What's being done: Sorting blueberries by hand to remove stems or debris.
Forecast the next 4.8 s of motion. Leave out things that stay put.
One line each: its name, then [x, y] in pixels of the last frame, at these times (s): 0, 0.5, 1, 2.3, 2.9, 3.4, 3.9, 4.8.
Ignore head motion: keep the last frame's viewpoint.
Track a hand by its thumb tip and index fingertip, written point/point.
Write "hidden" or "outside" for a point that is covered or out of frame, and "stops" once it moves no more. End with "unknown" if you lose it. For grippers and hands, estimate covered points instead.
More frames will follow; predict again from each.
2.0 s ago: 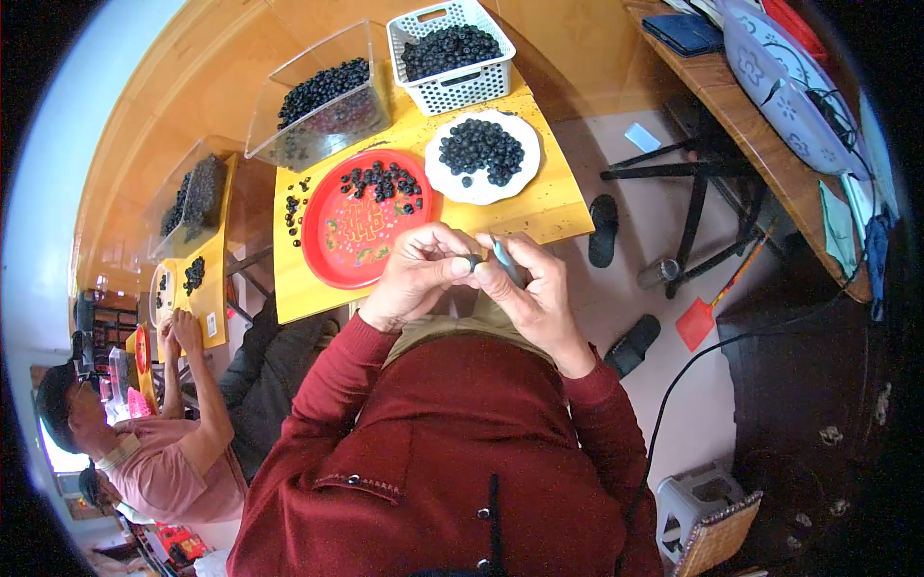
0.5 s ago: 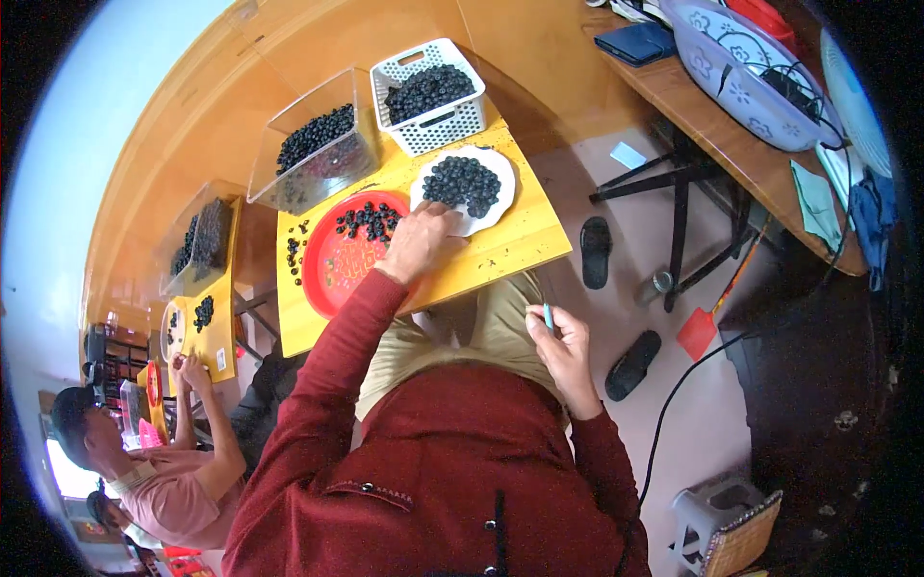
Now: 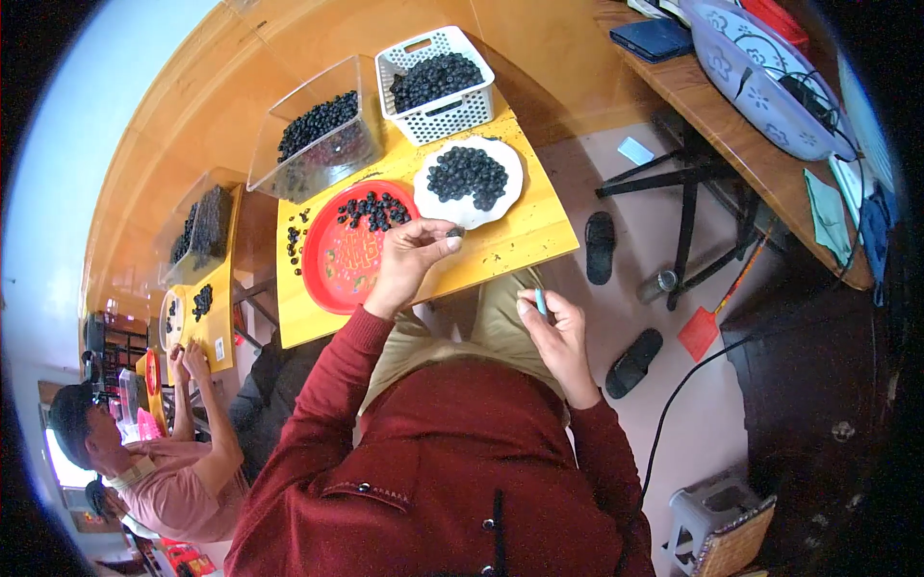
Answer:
small teal-handled knife: [541, 301] [480, 279] [464, 274] [451, 301] [466, 294] [498, 284] [534, 301] [558, 307]
blueberry: [455, 234] [439, 260] [434, 288] [435, 292] [442, 295] [397, 253] hidden hidden
left hand: [452, 240]/[454, 229] [426, 267]/[433, 253] [421, 293]/[430, 280] [421, 292]/[427, 283] [427, 296]/[434, 288] [398, 260]/[396, 254] [481, 233]/[479, 210] [485, 232]/[482, 220]
right hand: [522, 305]/[518, 297] [460, 284]/[462, 272] [443, 283]/[436, 283] [448, 306]/[447, 277] [445, 299]/[449, 284] [485, 288]/[483, 293] [517, 303]/[514, 296] [541, 311]/[537, 304]

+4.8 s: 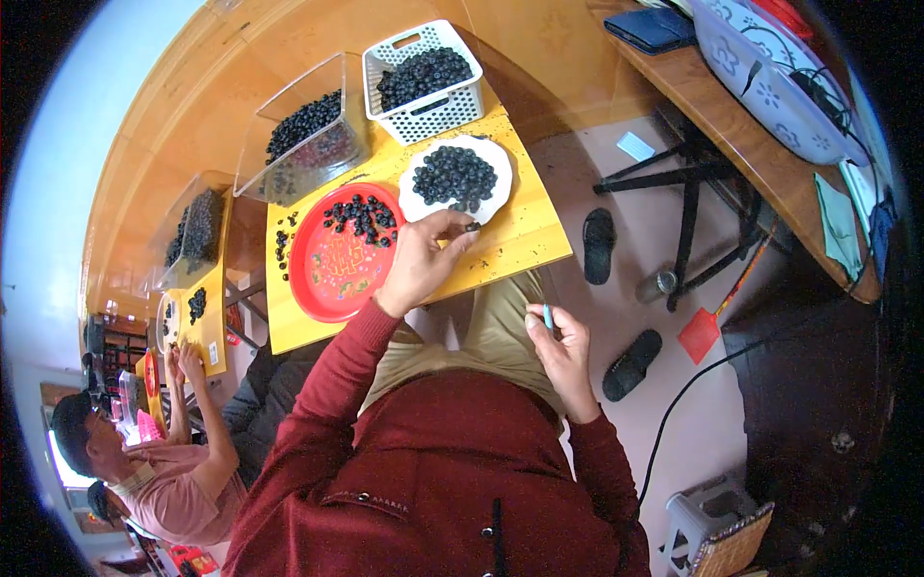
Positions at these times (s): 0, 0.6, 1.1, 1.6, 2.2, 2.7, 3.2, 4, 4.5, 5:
small teal-handled knife: [549, 316] [530, 306] [509, 306] [477, 302] [461, 300] [470, 288] [470, 292] [455, 307] [462, 310] [466, 307]
blueberry: [472, 226] [442, 245] [427, 262] [429, 280] [435, 294] [438, 294] stops
left hand: [471, 238]/[468, 224] [434, 252]/[440, 240] [416, 267]/[426, 250] [414, 288]/[421, 272] [422, 297]/[435, 285] stops
right hand: [530, 320]/[527, 312] [509, 313]/[508, 305] [488, 312]/[487, 305] [453, 302]/[453, 293] [434, 304]/[438, 291] [446, 292]/[446, 284] [446, 294]/[445, 284] [446, 316]/[449, 280] [455, 317]/[457, 285] [456, 315]/[458, 285]

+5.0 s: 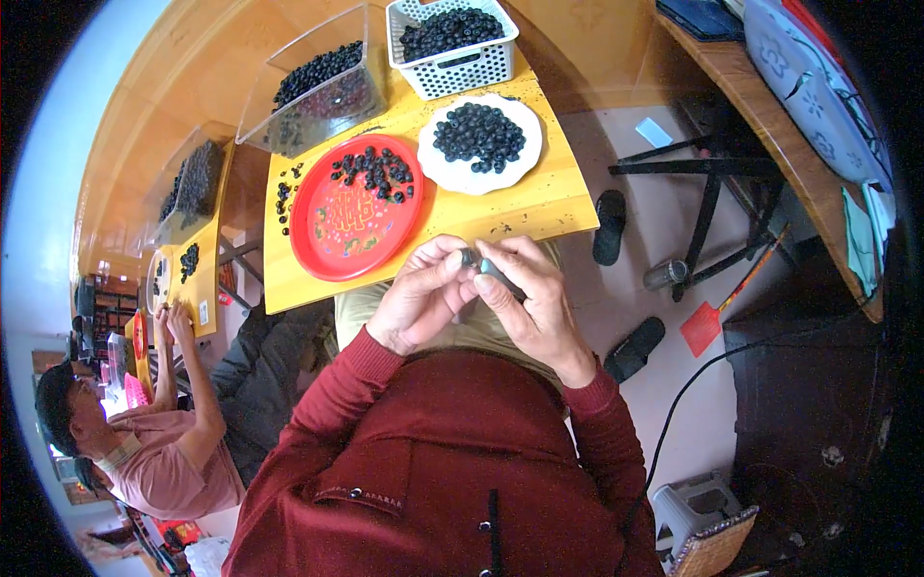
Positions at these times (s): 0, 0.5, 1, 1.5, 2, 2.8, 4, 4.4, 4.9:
small teal-handled knife: [492, 271] [506, 261] [533, 295] [540, 301] [559, 308] [564, 314] [569, 330] [559, 311] [480, 253]
blueberry: [468, 257] [467, 278] hidden hidden hidden hidden hidden hidden hidden
left hand: [449, 258]/[459, 245] [451, 274]/[462, 263] [404, 213]/[402, 206] [396, 201]/[393, 193] [480, 170]/[481, 158] [476, 167]/[481, 155] [483, 179]/[483, 173] [463, 173]/[474, 176] [421, 221]/[435, 225]
right hand: [482, 278]/[484, 247] [478, 267]/[476, 269] [510, 295]/[506, 297] [517, 300]/[511, 301] [536, 307]/[531, 307] [543, 311]/[537, 310] [549, 323]/[542, 324] [536, 309]/[532, 309] [440, 255]/[452, 233]

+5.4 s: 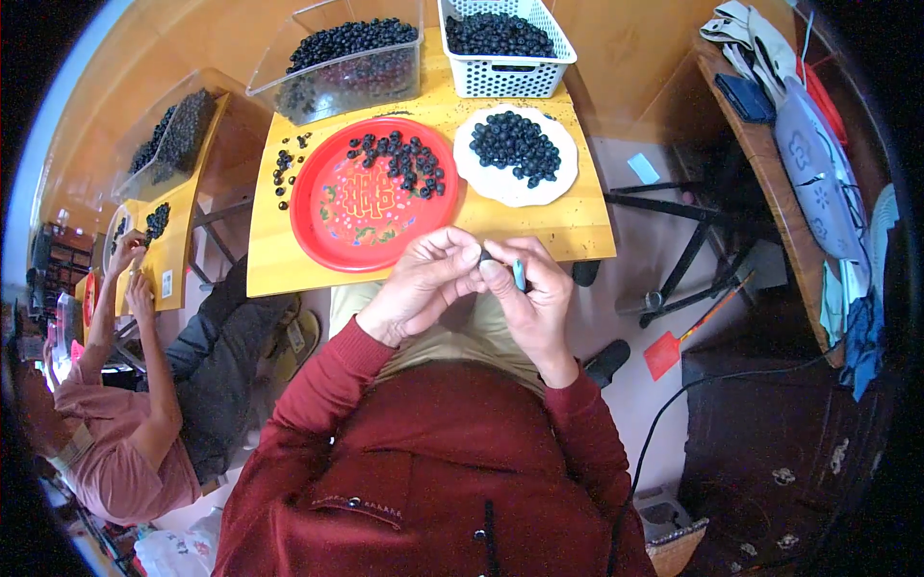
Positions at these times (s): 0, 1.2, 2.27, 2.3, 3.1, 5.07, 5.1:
small teal-handled knife: [520, 276] [496, 269] [510, 271] [509, 271] [530, 281] [474, 275] [473, 275]
blueberry: [484, 255] [481, 256] [489, 257] [489, 257] [502, 265] [463, 262] [462, 262]
left hand: [468, 249]/[478, 247] [464, 248]/[477, 249] [473, 245]/[486, 247] [473, 246]/[485, 247] [484, 256]/[497, 258] [443, 254]/[457, 253] [442, 254]/[457, 253]
right hand: [485, 266]/[488, 247] [499, 276]/[497, 243] [508, 282]/[512, 247] [508, 282]/[511, 247] [514, 282]/[517, 253] [468, 285]/[475, 249] [467, 285]/[475, 249]

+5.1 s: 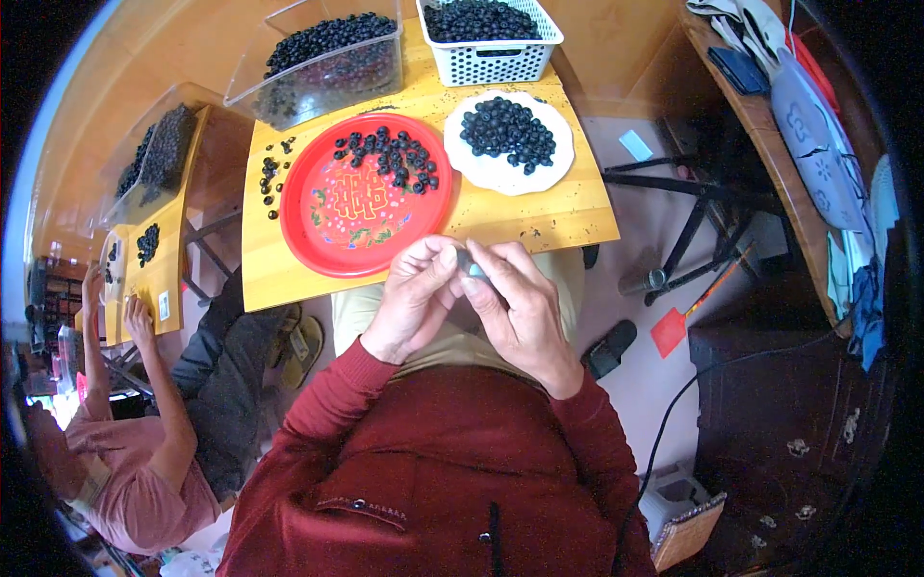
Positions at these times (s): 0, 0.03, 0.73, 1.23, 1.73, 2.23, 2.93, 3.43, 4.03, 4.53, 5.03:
small teal-handled knife: [476, 271] [476, 271] [482, 262] [496, 263] [498, 281] [509, 284] [563, 317] [562, 310] [564, 315] [567, 314] [553, 262]
left hand: [442, 252]/[457, 249] [442, 252]/[457, 249] [441, 255]/[454, 251] [449, 262]/[465, 255] [450, 266]/[455, 261] [395, 199]/[390, 189] [536, 202]/[527, 172] [536, 199]/[521, 173] [528, 201]/[518, 183] [526, 196]/[530, 185] [470, 212]/[478, 194]
right hand: [471, 282]/[475, 244] [471, 283]/[475, 244] [476, 271]/[477, 239] [474, 275]/[471, 257] [463, 282]/[468, 253] [482, 285]/[485, 264] [544, 309]/[543, 297] [543, 305]/[543, 292] [544, 309]/[540, 300] [547, 309]/[544, 298] [542, 273]/[541, 250]

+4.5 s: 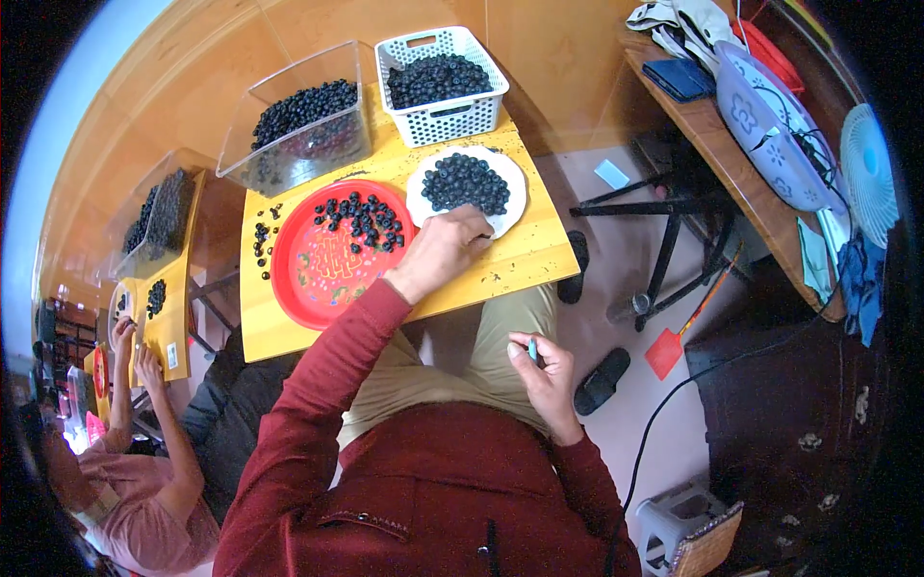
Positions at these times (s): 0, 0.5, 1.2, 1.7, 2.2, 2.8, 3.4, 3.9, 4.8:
small teal-handled knife: [533, 349] [510, 303] [466, 308] [468, 310] [476, 310] [480, 306] [480, 320] [510, 338] [525, 301]
blueberry: hidden [439, 258] [435, 286] [438, 294] [446, 305] [440, 328] [376, 245] hidden hidden
left hand: [485, 244]/[487, 233] [426, 266]/[432, 249] [421, 290]/[426, 275] [423, 299]/[429, 285] [436, 309]/[438, 300] [432, 332]/[422, 321] [375, 255]/[370, 243] [452, 221]/[458, 207] [462, 218]/[463, 209]
right hand: [512, 346]/[511, 337] [499, 314]/[499, 292] [450, 313]/[455, 295] [456, 316]/[457, 295] [463, 317]/[463, 293] [458, 313]/[447, 313] [460, 326]/[455, 326] [491, 339]/[484, 331] [503, 300]/[494, 293]

